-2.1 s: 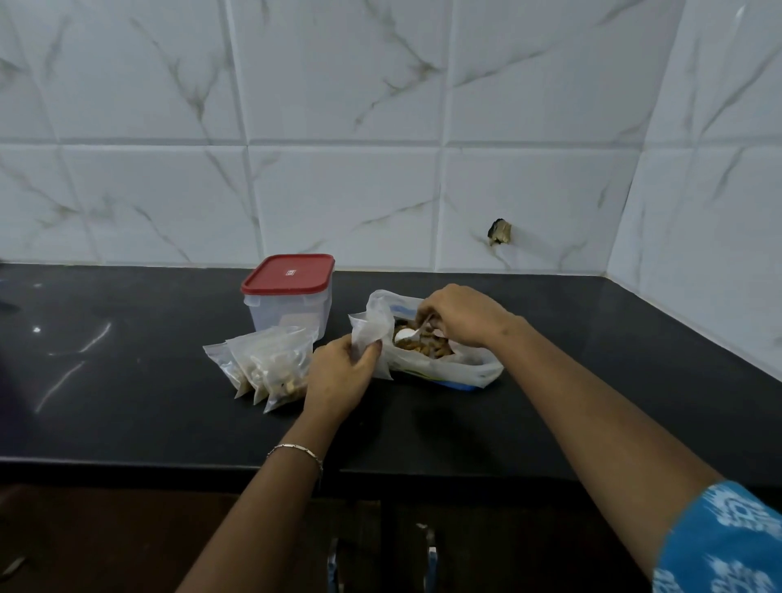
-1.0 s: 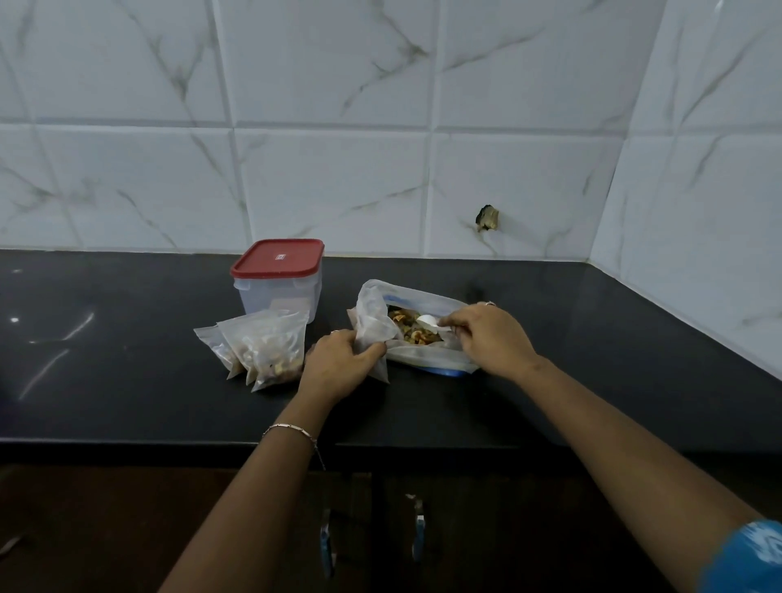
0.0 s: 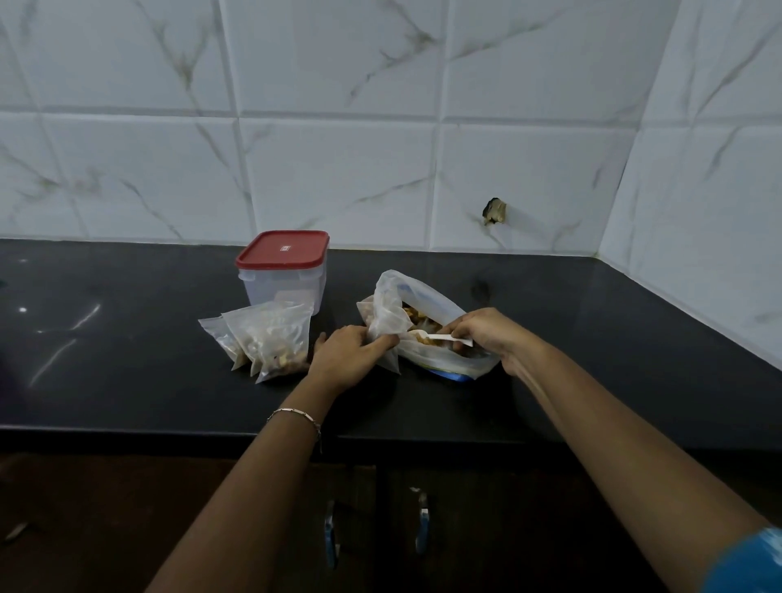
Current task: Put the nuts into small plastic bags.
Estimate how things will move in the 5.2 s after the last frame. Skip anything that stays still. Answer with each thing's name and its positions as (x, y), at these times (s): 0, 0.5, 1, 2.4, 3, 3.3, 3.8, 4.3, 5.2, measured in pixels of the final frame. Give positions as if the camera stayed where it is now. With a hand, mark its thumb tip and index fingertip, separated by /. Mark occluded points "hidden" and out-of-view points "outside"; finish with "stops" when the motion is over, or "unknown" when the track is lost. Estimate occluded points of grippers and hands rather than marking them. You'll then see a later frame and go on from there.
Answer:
white plastic measuring spoon: (439, 337) (434, 318) (430, 294) (448, 327) (461, 319) (453, 317) (414, 312) (438, 336) (443, 346)
small clear zip bag: (385, 335) (381, 326) (379, 326) (399, 347) (394, 356) (385, 351) (384, 348) (388, 349) (404, 363)
left hand: (395, 330)/(383, 349) (392, 335)/(386, 332) (394, 340)/(380, 318) (410, 341)/(407, 332) (402, 354)/(401, 355) (393, 345)/(392, 353) (389, 342)/(388, 353) (395, 344)/(390, 351) (406, 357)/(395, 383)
right hand: (456, 339)/(437, 337) (454, 322)/(435, 324) (450, 299)/(429, 302) (472, 328)/(457, 318) (482, 316)/(466, 308) (470, 328)/(462, 323) (452, 311)/(436, 308) (488, 346)/(464, 338) (465, 350)/(447, 344)

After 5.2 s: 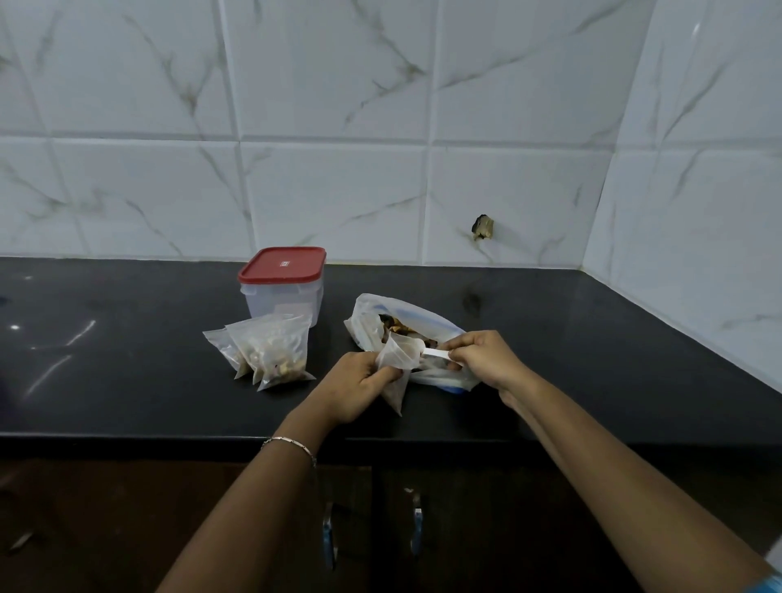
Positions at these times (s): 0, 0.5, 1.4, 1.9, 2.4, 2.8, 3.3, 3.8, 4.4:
white plastic measuring spoon: (434, 353) (429, 349) (419, 321) (411, 324) (391, 332) (377, 326) (412, 319) (433, 354) (428, 333)
small clear zip bag: (397, 369) (399, 372) (385, 357) (372, 353) stops
left hand: (398, 364)/(389, 389) (397, 365)/(398, 390) (380, 358)/(382, 347) (376, 349)/(372, 333) (382, 343)/(367, 326) (383, 343)/(365, 325) (387, 351)/(366, 328) (388, 347)/(371, 329) (385, 340)/(366, 326)
right hand: (455, 357)/(437, 351) (433, 347)/(425, 350) (444, 328)/(426, 326) (434, 323)/(415, 325) (416, 307)/(395, 306) (426, 332)/(398, 322) (441, 308)/(422, 305) (443, 353)/(448, 351) (449, 327)/(449, 322)

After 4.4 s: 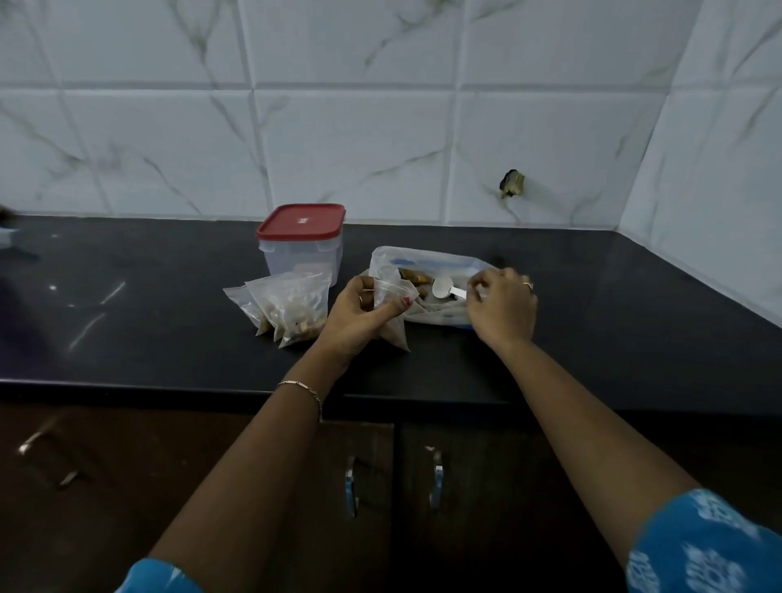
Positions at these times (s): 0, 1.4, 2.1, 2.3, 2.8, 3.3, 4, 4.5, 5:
small clear zip bag: (393, 313) (415, 306) (418, 315) (424, 320) (420, 323) (418, 325) (419, 334) stops
left hand: (408, 299)/(388, 284) (420, 326)/(413, 301) (402, 301)/(401, 302) (406, 305)/(403, 306) (396, 294)/(396, 295) (395, 294)/(400, 294) (408, 306)/(411, 302) (408, 308)/(412, 306) (403, 300)/(403, 303)
right hand: (475, 287)/(475, 283) (430, 276)/(436, 260) (444, 290)/(443, 292) (447, 290)/(449, 290) (444, 292)/(444, 293) (434, 296)/(434, 295) (422, 303)/(420, 300) (418, 304)/(416, 301) (432, 296)/(436, 304)

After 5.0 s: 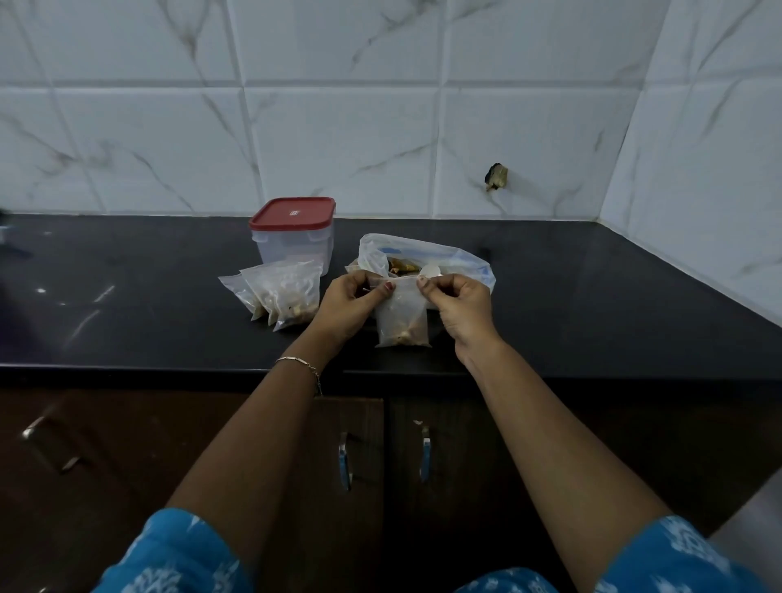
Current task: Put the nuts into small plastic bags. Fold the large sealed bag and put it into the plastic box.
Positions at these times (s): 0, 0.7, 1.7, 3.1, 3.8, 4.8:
white plastic measuring spoon: (431, 271) (438, 282) (448, 282) (476, 269) (578, 288) hidden
small clear zip bag: (402, 312) (327, 295) (304, 300) stops
large blue-zip bag of nuts: (425, 268) (425, 268) (425, 268) (425, 268) (425, 268) (450, 263)
left hand: (391, 284)/(391, 286) (310, 266)/(308, 277) (390, 282)/(390, 274) (418, 297)/(412, 279) (428, 302)/(424, 291) (393, 226)/(403, 236)
right hand: (418, 279)/(421, 286) (413, 288)/(411, 293) (478, 289)/(476, 279) (491, 277)/(493, 280) (596, 296)/(596, 294) (491, 254)/(494, 255)

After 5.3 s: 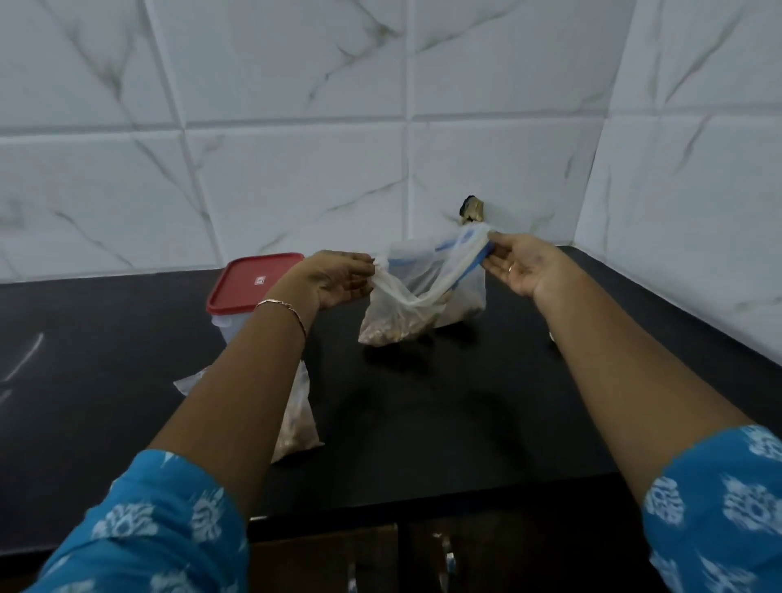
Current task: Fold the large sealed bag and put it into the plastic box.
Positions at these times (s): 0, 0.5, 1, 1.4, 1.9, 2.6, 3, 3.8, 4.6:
large blue-zip bag of nuts: (425, 291) (412, 302) (412, 306) (417, 299) (420, 302) (420, 329) (418, 307) (416, 304) (404, 309)
left hand: (374, 274)/(376, 264) (337, 237)/(348, 231) (345, 253)/(349, 265) (339, 234)/(351, 240) (332, 250)/(334, 232) (388, 278)/(379, 270) (373, 241)/(381, 223) (377, 207)/(362, 198) (375, 202)/(354, 197)
right hand: (486, 237)/(482, 240) (488, 255)/(495, 249) (476, 261)/(471, 247) (491, 208)/(477, 212) (492, 240)/(490, 221) (472, 238)/(458, 253) (470, 232)/(476, 209) (460, 219)/(464, 218) (443, 212)/(439, 242)

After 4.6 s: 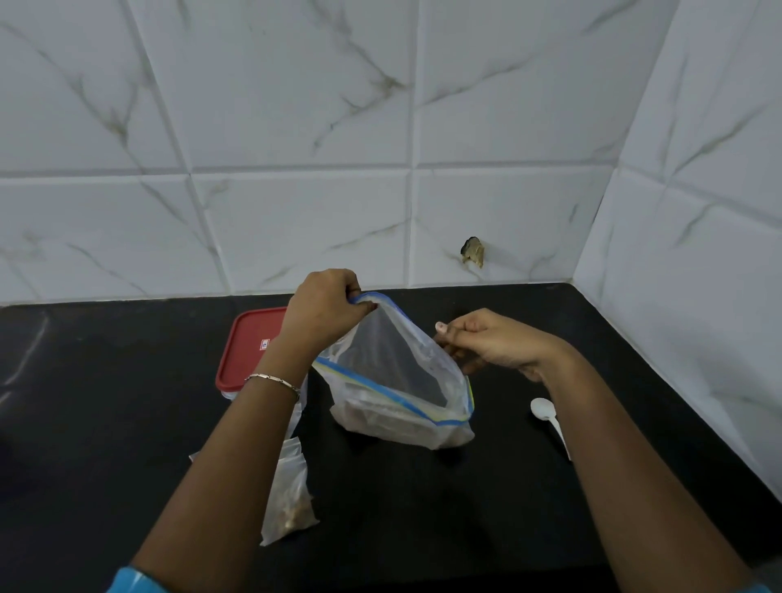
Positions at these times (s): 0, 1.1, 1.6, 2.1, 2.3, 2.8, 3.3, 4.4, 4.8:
large blue-zip bag of nuts: (397, 377) (404, 345) (406, 338) (404, 339) (405, 340) (406, 338) (407, 344) stops
left hand: (372, 301)/(352, 304) (343, 297)/(324, 305) (333, 290)/(325, 291) (334, 283)/(327, 279) (315, 273)/(314, 266) (321, 270)/(326, 263) (316, 275)/(336, 291) (323, 282)/(318, 267) (333, 277)/(344, 289)
right hand: (432, 333)/(428, 354) (475, 309)/(471, 311) (491, 296)/(491, 308) (504, 282)/(500, 281) (508, 269)/(504, 260) (495, 252)/(494, 262) (505, 283)/(480, 296) (488, 263)/(485, 256) (476, 287)/(470, 294)

